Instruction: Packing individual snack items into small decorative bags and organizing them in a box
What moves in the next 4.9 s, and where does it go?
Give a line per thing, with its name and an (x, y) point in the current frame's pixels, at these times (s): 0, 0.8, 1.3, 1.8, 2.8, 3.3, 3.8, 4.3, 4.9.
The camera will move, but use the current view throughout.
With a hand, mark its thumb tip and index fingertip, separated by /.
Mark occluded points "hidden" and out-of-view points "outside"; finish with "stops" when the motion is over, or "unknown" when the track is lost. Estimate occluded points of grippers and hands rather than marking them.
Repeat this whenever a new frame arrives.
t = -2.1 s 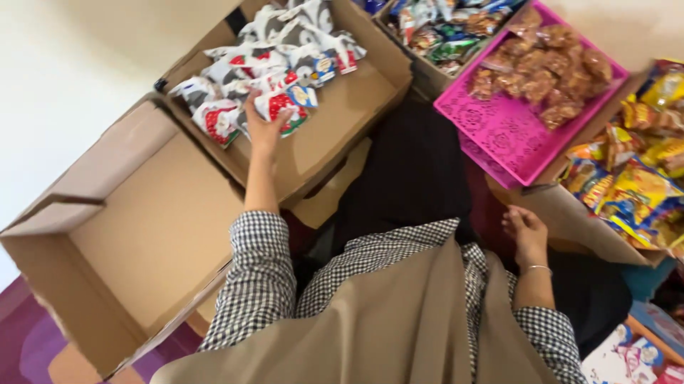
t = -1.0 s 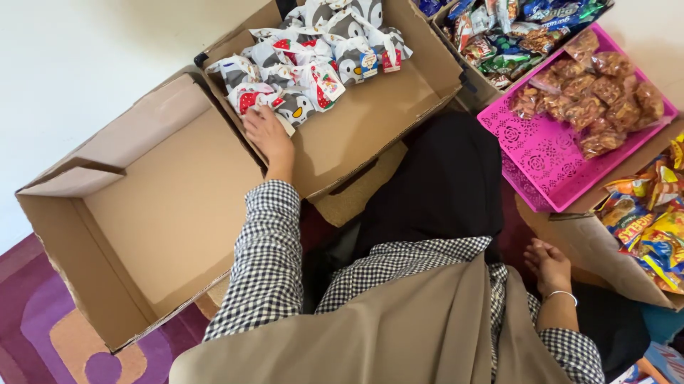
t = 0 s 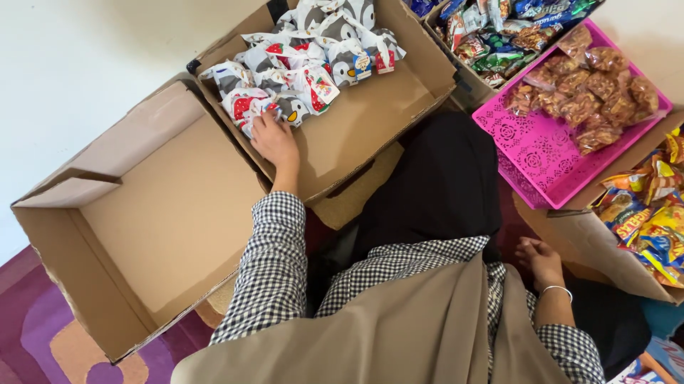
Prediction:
white penguin gift bag: hidden hidden outside outside outside (641, 288) (618, 284) (658, 265) (666, 265)
left hand: (282, 125)/(270, 115) (485, 133)/(487, 120) (486, 221)/(489, 213) (480, 222)/(482, 212) (679, 345)/(666, 331) (632, 291)/(634, 273) (614, 266)/(613, 256) (598, 250)/(643, 262) (620, 261)/(642, 259)
right hand: (525, 241)/(521, 237) (534, 235)/(535, 233) outside outside (652, 340)/(672, 355) (627, 294)/(639, 296) (617, 278)/(628, 281) (668, 282)/(671, 288) (657, 276)/(648, 268)

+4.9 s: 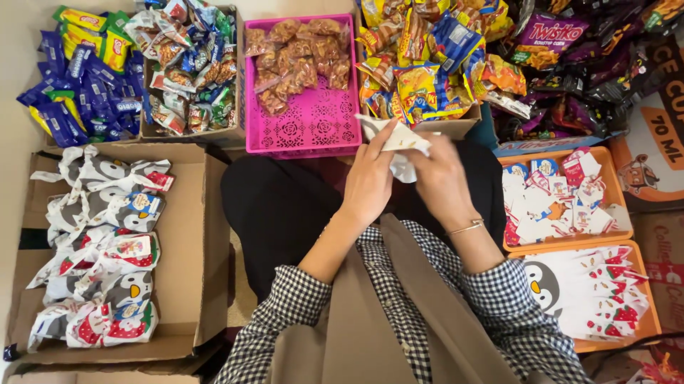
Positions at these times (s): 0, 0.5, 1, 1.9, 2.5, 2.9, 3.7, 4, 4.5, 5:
white penguin gift bag: (398, 146) (373, 143) (376, 143) (312, 130) (288, 100) (276, 63) (292, 72) (302, 87) (277, 125) (276, 148)
clear packet of brown snack: hidden hidden hidden hidden (336, 72) (338, 74) (328, 30) (293, 28) (293, 111) hidden
left hand: (387, 165)/(394, 150) (375, 147)/(364, 134) (358, 154)/(352, 145) (304, 141)/(293, 120) (280, 119)/(264, 95) (281, 87)/(267, 63) (287, 87)/(283, 64) (299, 102)/(289, 78) (305, 123)/(293, 103) (288, 158)/(283, 125)
right hand: (408, 152)/(400, 153) (385, 147)/(384, 147) (372, 157)/(379, 159) (351, 144)/(354, 135) (333, 77)/(335, 56) (337, 68)/(345, 56) (341, 20)/(335, 16) (323, 20)/(307, 5) (309, 104)/(302, 107) (304, 159)/(292, 153)

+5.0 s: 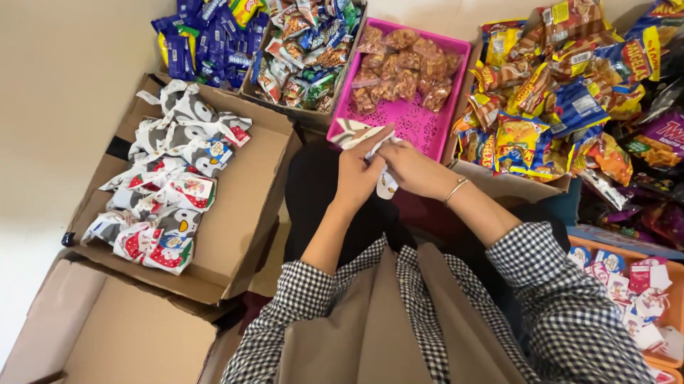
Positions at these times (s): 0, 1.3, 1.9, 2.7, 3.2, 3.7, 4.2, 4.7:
white penguin gift bag: (372, 151) (313, 74) (309, 83) (332, 86) (362, 110) (358, 114) (348, 111) (329, 83)
clear packet of brown snack: hidden (307, 76) (305, 84) (325, 86) hidden hidden hidden hidden
blue snack pouch: hidden hidden (313, 38) (379, 3) (375, 99) (381, 129) (361, 108) (336, 64)
left hand: (379, 164)/(390, 134) (295, 87)/(287, 58) (294, 96)/(282, 65) (315, 96)/(305, 58) (351, 124)/(352, 87) (376, 139)/(384, 99) (349, 132)/(347, 96) (262, 86)/(261, 76)
right hand: (388, 170)/(379, 160) (330, 27)/(336, 12) (320, 65)/(310, 54) (388, 4)/outside (400, 101)/(392, 95) (385, 121)/(383, 118) (364, 153)/(359, 122) (344, 85)/(344, 88)

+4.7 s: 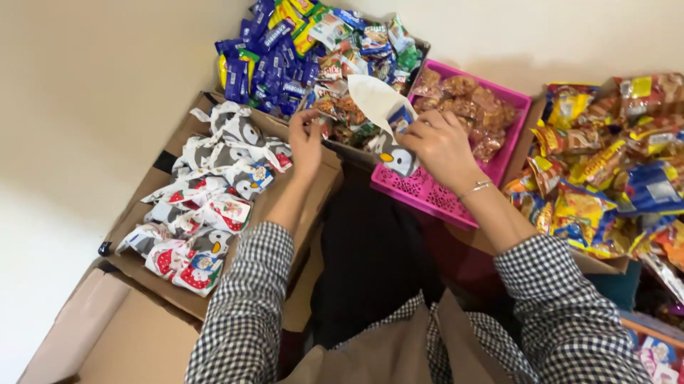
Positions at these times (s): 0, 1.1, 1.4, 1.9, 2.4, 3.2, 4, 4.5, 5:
white penguin gift bag: (389, 133) (313, 96) (319, 96) (345, 115) (403, 157) (412, 157) (437, 197) (466, 218) (499, 230)
dark blue wrapped snack bar: hidden (278, 80) (266, 70) (339, 116) (397, 130) (422, 154) (441, 184) (476, 198) (493, 216)
left hand: (313, 120)/(314, 111) (272, 77)/(270, 73) (249, 60)/(246, 47) (325, 106)/(323, 96) (394, 122)/(391, 108) (412, 136)/(403, 138) (412, 165)/(405, 153) (462, 164)/(463, 154) (485, 194)/(513, 185)
right hand: (405, 138)/(403, 140) (316, 89)/(320, 94) (342, 80)/(323, 81) (367, 116)/(356, 102) (402, 155)/(408, 135) (433, 170)/(439, 163) (480, 208)/(484, 195) (545, 200)/(536, 186) (538, 251)/(524, 209)

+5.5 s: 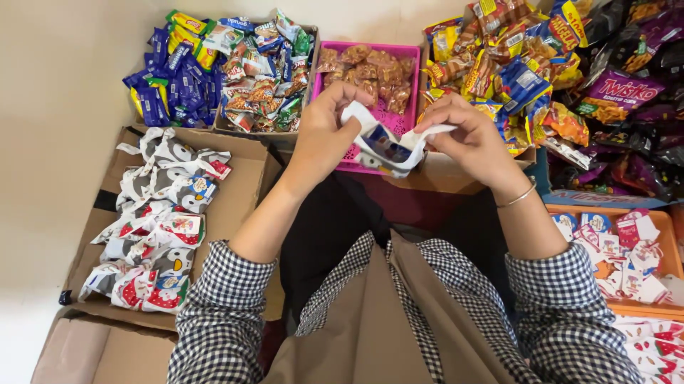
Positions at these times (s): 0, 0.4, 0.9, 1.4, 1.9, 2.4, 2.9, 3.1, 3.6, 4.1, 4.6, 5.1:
white penguin gift bag: (387, 149) (389, 151) (437, 144) (467, 182) (499, 222) (473, 223) (470, 223) (470, 220) (471, 222) (470, 224) (471, 221) (468, 202)
pink and white gift tag: hidden hidden hidden hidden hidden (554, 284) (554, 284) (563, 278) (579, 268) (559, 277) (583, 260) (587, 174)
left hand: (358, 122)/(377, 100) (352, 106)/(381, 84) (405, 158)/(388, 102) (454, 157)/(472, 152) (521, 179)/(521, 195) (474, 180)/(479, 194) (473, 178)/(476, 193) (472, 175)/(476, 191) (475, 177)/(476, 193) (473, 179)/(475, 194) (474, 177)/(477, 192) (463, 168)/(471, 173)
right hand: (424, 138)/(417, 128) (449, 113)/(436, 113) (449, 115)/(448, 114) (559, 152)/(550, 150) (640, 212)/(642, 219) (566, 270)/(568, 267) (549, 280)/(564, 272) (569, 273)/(579, 276) (576, 269)/(580, 261) (573, 279)/(568, 264) (594, 265)/(599, 257) (598, 192)/(611, 171)

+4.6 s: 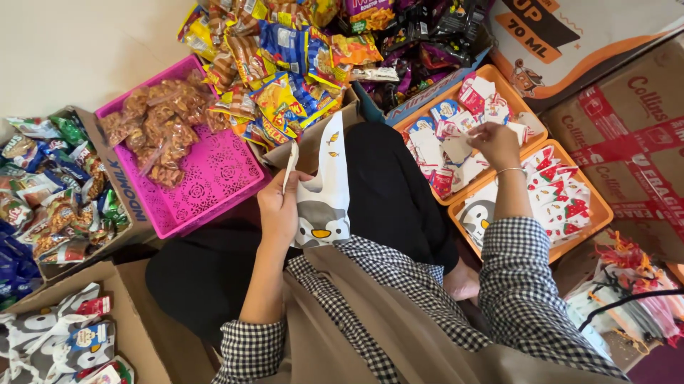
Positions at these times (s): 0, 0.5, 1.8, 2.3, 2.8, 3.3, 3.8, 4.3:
white penguin gift bag: (322, 208) (303, 197) (247, 171) (245, 181) (212, 171) (215, 172) (231, 195) (245, 184)
pink and white gift tag: (457, 147) (379, 102) (249, 124) (256, 195) (261, 204) (252, 221) (249, 195) (269, 196)
left hand: (293, 170)/(310, 177) (274, 171)/(288, 169) (229, 174)/(233, 158) (245, 149)/(223, 128) (197, 143)/(186, 135) (192, 145)/(187, 142) (173, 174)/(196, 159) (221, 158)/(216, 144)
right hand: (467, 144)/(468, 135) (400, 109)/(398, 83) (268, 115)/(250, 116) (239, 137)/(207, 131) (251, 172)/(249, 161) (242, 204)/(237, 151) (216, 142)/(215, 150) (224, 159)/(224, 156)

